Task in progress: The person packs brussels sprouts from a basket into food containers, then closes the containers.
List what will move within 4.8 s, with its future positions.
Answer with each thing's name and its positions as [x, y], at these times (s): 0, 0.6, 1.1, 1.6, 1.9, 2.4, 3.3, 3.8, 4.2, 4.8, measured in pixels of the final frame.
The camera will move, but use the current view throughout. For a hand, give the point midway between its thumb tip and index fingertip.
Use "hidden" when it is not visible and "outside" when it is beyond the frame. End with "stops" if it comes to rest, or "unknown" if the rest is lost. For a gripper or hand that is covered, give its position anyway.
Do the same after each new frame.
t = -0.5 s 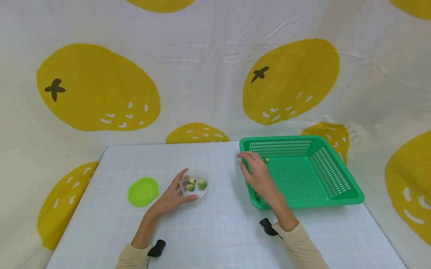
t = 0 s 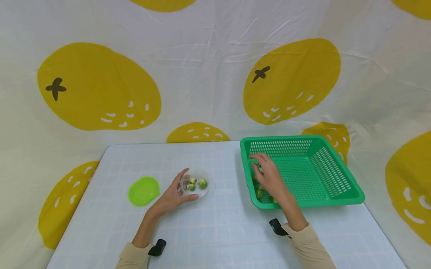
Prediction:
green brussels sprout: [257, 184] [257, 184] [257, 184] [257, 179] [257, 177] [255, 169] [246, 157] [229, 159] [219, 162] [206, 171]
right hand: [250, 162] [252, 172] [252, 179] [254, 181] [254, 180] [254, 172] [243, 160] [227, 161] [216, 164] [202, 172]

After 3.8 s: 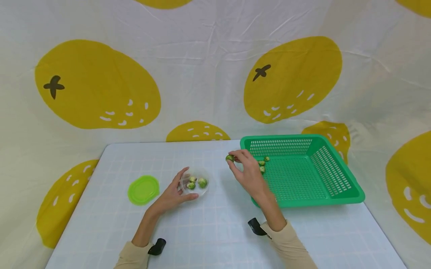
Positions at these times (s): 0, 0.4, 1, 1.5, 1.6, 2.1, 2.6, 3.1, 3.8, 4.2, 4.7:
green brussels sprout: [230, 158] [219, 161] [205, 170] [198, 177] [196, 179] [195, 184] [193, 186] [193, 187] stops
right hand: [227, 160] [216, 163] [202, 171] [194, 181] [194, 182] [190, 188] [189, 190] [190, 192] [194, 188] [200, 187] [215, 175]

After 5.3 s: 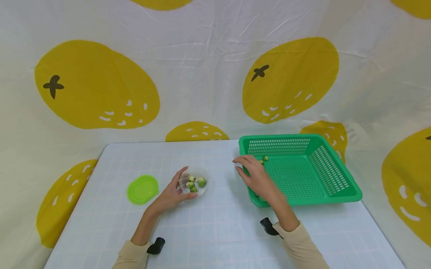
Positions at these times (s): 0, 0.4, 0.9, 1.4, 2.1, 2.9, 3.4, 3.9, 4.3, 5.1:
small brussels sprout: [261, 185] [261, 185] [261, 185] [261, 185] [260, 185] [260, 182] [260, 174] [258, 165] [251, 161] [220, 165]
right hand: [234, 168] [247, 167] [257, 173] [257, 183] [259, 188] [258, 184] [257, 176] [256, 167] [250, 164] [218, 168]

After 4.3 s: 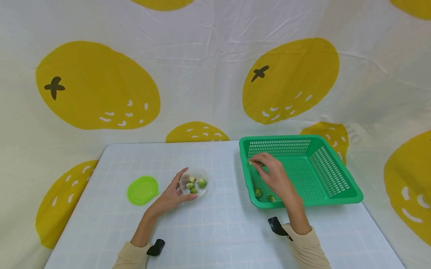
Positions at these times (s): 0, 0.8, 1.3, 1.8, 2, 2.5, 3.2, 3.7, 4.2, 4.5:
small brussels sprout: [251, 162] [220, 166] [207, 171] [200, 175] [199, 178] [195, 181] stops
right hand: [250, 165] [218, 169] [205, 174] [198, 178] [195, 180] [192, 184] stops

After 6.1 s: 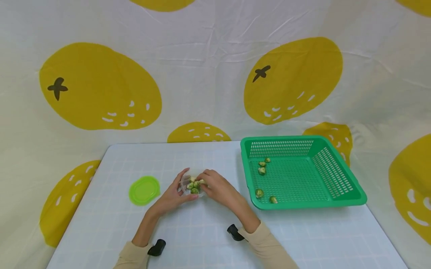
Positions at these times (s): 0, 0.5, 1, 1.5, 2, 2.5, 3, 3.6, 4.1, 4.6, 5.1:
pale green brussels sprout: [259, 194] [259, 194] [259, 194] [259, 194] [259, 194] [259, 194] [259, 194] [259, 192] [259, 187] [259, 175] [258, 166]
right hand: [197, 186] [207, 181] [221, 175] [239, 172] [251, 173] [257, 182] [256, 189] [256, 195] [257, 189] [259, 177] [258, 168]

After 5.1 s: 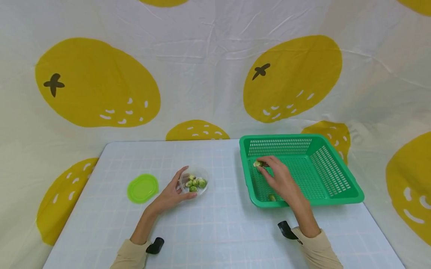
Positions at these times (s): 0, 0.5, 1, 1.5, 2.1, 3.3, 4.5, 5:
pale green brussels sprout: [257, 164] [248, 160] [234, 161] [220, 165] [207, 172] [200, 183] [198, 188] [198, 188]
right hand: [257, 166] [247, 164] [233, 164] [218, 168] [204, 176] [197, 186] [195, 190] [199, 186]

